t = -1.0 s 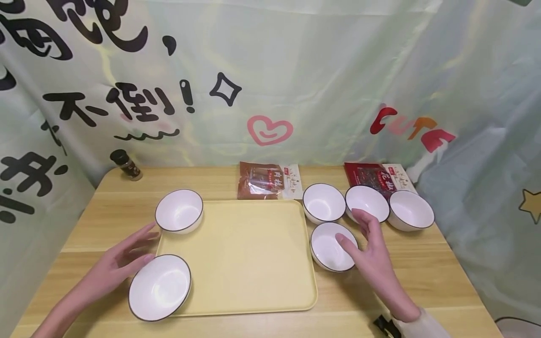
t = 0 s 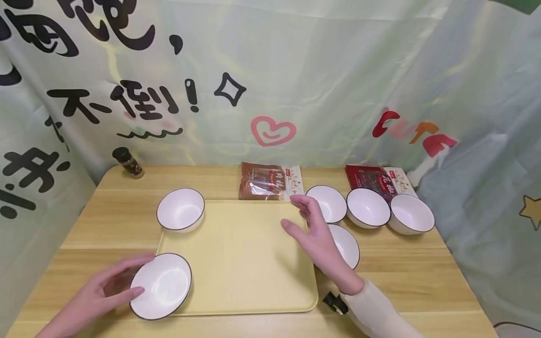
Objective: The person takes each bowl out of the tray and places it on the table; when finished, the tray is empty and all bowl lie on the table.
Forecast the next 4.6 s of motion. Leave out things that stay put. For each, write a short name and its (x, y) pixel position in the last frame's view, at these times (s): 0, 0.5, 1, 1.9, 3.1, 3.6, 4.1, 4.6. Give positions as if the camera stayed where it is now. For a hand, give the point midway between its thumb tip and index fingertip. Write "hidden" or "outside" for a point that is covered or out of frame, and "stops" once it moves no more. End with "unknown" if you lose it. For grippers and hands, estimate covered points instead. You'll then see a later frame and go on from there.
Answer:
white bowl with dark rim: (181, 210) (181, 210) (181, 210) (180, 210) (181, 211) (187, 206) (201, 200) (220, 203)
left hand: (150, 275) (149, 284) stops
right hand: (291, 210) (256, 209) (220, 210) (189, 210) (186, 211) (192, 206) (207, 201) (226, 205)

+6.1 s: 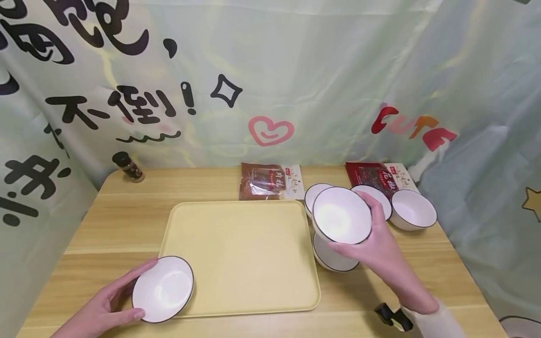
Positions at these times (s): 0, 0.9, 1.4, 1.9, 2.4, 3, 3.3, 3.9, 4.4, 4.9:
white bowl with dark rim: (342, 217) (395, 231) (398, 240) (391, 247) (386, 248) stops
left hand: (151, 288) (151, 287) (152, 288) (151, 288) (151, 288) (151, 288) (151, 288) (151, 281) (149, 252) (162, 237)
right hand: (350, 218) (405, 233) (408, 242) (402, 248) (397, 250) (396, 249) (399, 246) (406, 230) (374, 223) (323, 223)

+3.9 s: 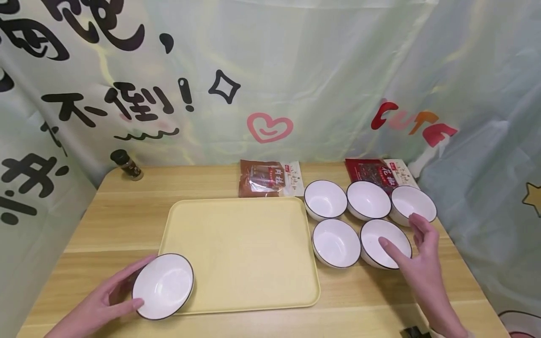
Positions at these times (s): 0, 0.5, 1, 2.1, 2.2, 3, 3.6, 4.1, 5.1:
white bowl with dark rim: (163, 286) (163, 286) (163, 286) (163, 286) (163, 286) (163, 286) (162, 286) (162, 286) (179, 271)
left hand: (151, 279) (148, 250) (161, 235) (170, 229) stops
right hand: (405, 227) (374, 219) (323, 220) (216, 249) (209, 255) (178, 279) (170, 286) (169, 287) (185, 272)

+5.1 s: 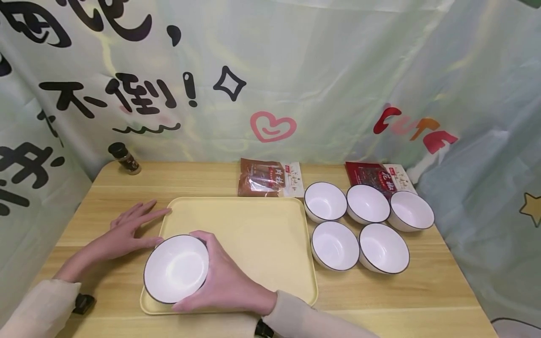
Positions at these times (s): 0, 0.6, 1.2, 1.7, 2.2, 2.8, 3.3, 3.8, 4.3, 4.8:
white bowl with dark rim: (177, 269) (203, 254) (250, 224) (295, 208) (335, 198) (391, 198) (439, 212) (456, 234) (449, 251) (441, 255)
right hand: (184, 271) (211, 255) (257, 226) (304, 209) (344, 199) (401, 199) (448, 215) (468, 242) (462, 254) (452, 255)

